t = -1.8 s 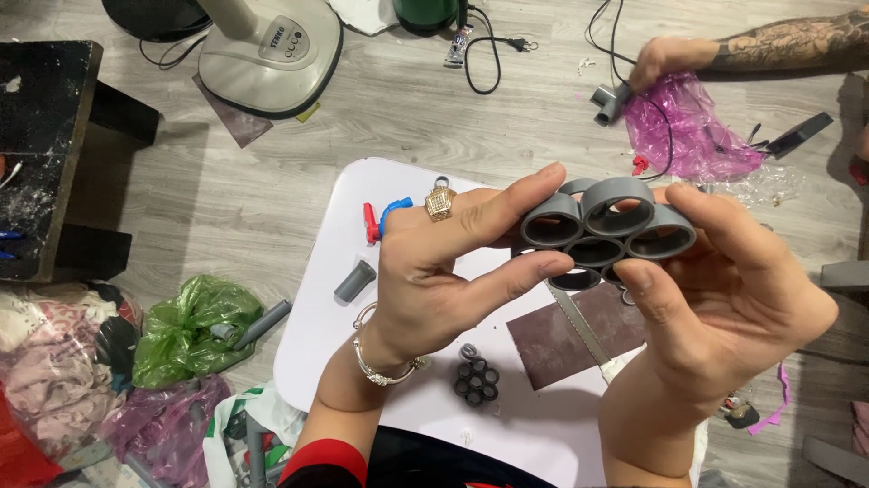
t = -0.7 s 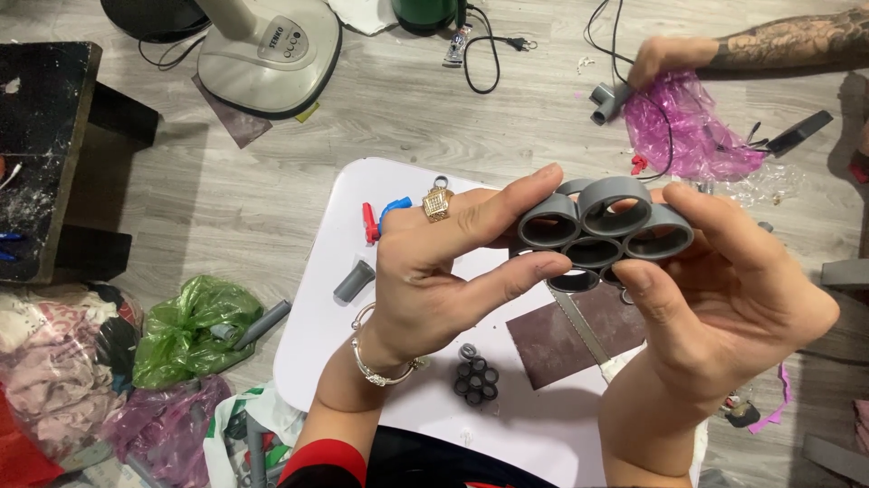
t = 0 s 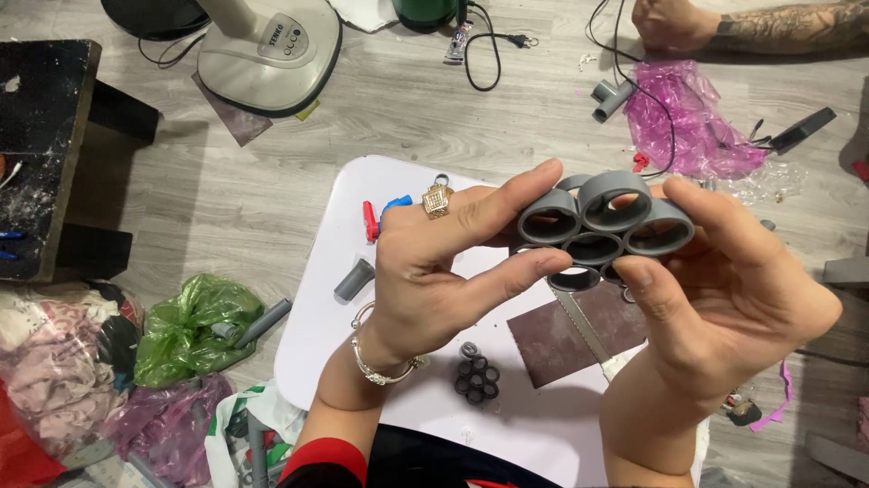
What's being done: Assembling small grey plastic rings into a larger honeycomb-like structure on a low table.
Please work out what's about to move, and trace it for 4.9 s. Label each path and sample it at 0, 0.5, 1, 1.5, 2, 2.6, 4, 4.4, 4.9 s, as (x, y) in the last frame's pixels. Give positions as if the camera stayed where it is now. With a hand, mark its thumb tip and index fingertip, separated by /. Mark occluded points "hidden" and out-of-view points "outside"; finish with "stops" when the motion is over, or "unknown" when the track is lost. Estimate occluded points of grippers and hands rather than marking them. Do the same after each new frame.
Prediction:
large grey plastic ring honeycomb: (602, 229) (600, 228) (599, 227) (594, 217) (593, 211) (593, 213) (598, 225) stops
left hand: (561, 260)/(545, 173) (559, 257)/(543, 170) (558, 258)/(543, 169) (558, 247)/(544, 159) (557, 238)/(543, 154) (555, 241)/(544, 155) (558, 254)/(547, 166) stops
right hand: (625, 253)/(686, 183) (623, 252)/(683, 182) (623, 250)/(682, 181) (618, 237)/(676, 169) (613, 227)/(666, 160) (612, 231)/(670, 164) (621, 247)/(678, 175) stops

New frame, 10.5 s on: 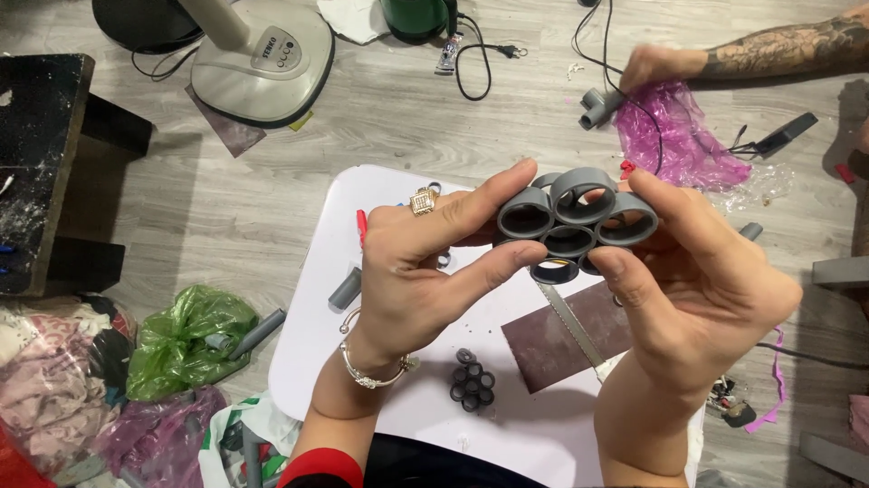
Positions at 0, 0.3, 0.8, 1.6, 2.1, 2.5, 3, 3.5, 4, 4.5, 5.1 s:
large grey plastic ring honeycomb: (574, 225) (574, 225) (575, 227) (577, 225) (576, 225) (576, 224) (568, 212) (567, 217) (624, 259) (625, 254) (619, 228)
left hand: (539, 252)/(522, 171) (538, 252)/(522, 173) (537, 255)/(523, 173) (539, 255)/(527, 176) (541, 252)/(529, 177) (542, 249)/(531, 179) (536, 236)/(515, 154) (536, 236)/(503, 167) (596, 289)/(610, 285) (610, 279)/(629, 275) (537, 236)/(541, 148)
right hand: (596, 245)/(646, 177) (597, 245)/(649, 176) (597, 247)/(649, 180) (600, 243)/(651, 179) (599, 242)/(652, 178) (597, 241)/(647, 178) (585, 233)/(641, 170) (668, 243)/(685, 158) (702, 227)/(631, 107) (644, 231)/(611, 130) (642, 236)/(692, 117)

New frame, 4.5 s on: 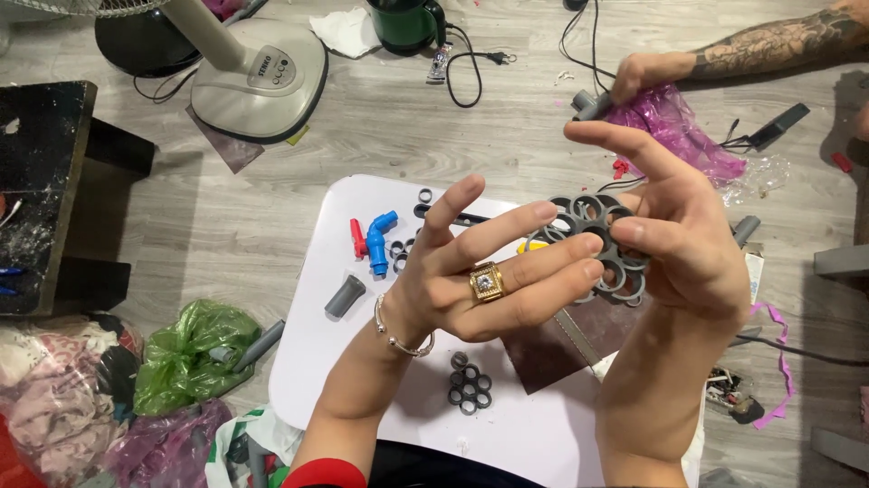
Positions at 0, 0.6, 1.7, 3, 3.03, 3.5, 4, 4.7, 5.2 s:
large grey plastic ring honeycomb: (592, 248) (586, 223) (565, 272) (558, 263) stops
left hand: (577, 273)/(594, 268) (496, 233)/(506, 149) (540, 302)/(534, 240) (537, 299)/(529, 233) (540, 304)/(529, 232) (534, 298)/(530, 233) stops
right hand: (608, 225)/(577, 129) (606, 230)/(650, 113) (576, 304)/(642, 206) (574, 296)/(618, 208) (574, 296)/(618, 208) (574, 295)/(612, 205) (574, 293)/(610, 205) stops

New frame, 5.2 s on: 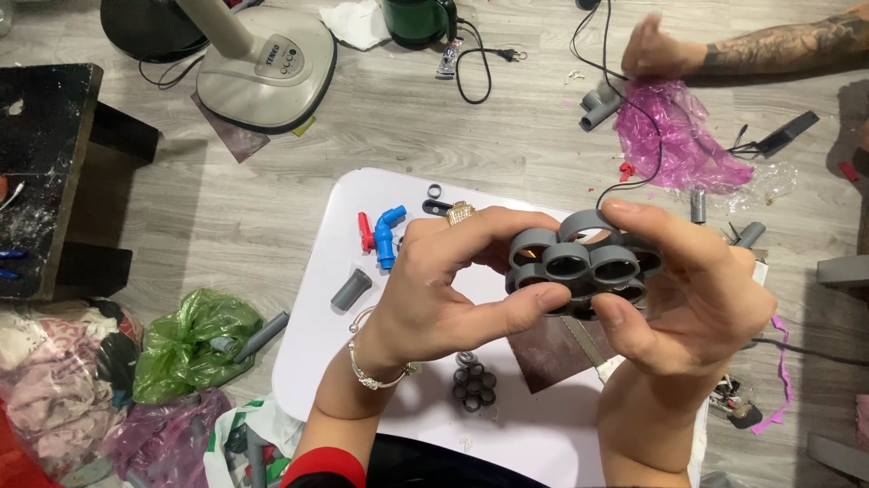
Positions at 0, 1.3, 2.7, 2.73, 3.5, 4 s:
large grey plastic ring honeycomb: (582, 264) (618, 247) (581, 255) (582, 255) (584, 261) (583, 262)
left hand: (563, 295)/(558, 233) (607, 255)/(625, 266) (555, 277)/(547, 234) (558, 280)/(552, 234) stops
right hand: (598, 294)/(633, 205) (638, 230)/(613, 146) (601, 270)/(634, 194) (601, 270)/(634, 193) (605, 277)/(632, 196) (605, 281)/(631, 198)

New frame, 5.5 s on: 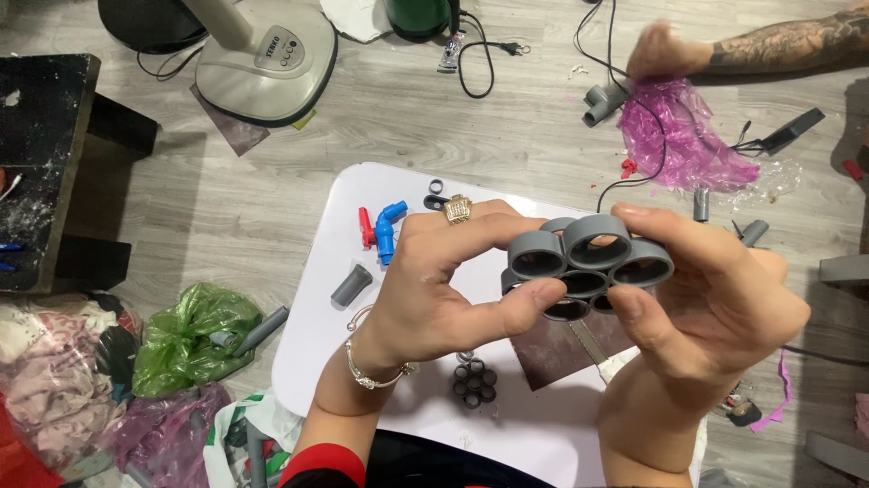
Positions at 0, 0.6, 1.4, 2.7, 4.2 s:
large grey plastic ring honeycomb: (588, 267) (589, 267) (587, 267) (586, 262) (559, 165)
left hand: (557, 288)/(557, 234) (558, 289)/(557, 235) (557, 286)/(559, 234) (557, 281)/(556, 232) (542, 176)/(545, 161)
right hand: (615, 278)/(644, 207) (615, 277)/(641, 207) (615, 275)/(643, 204) (611, 273)/(639, 201) (580, 172)/(583, 117)

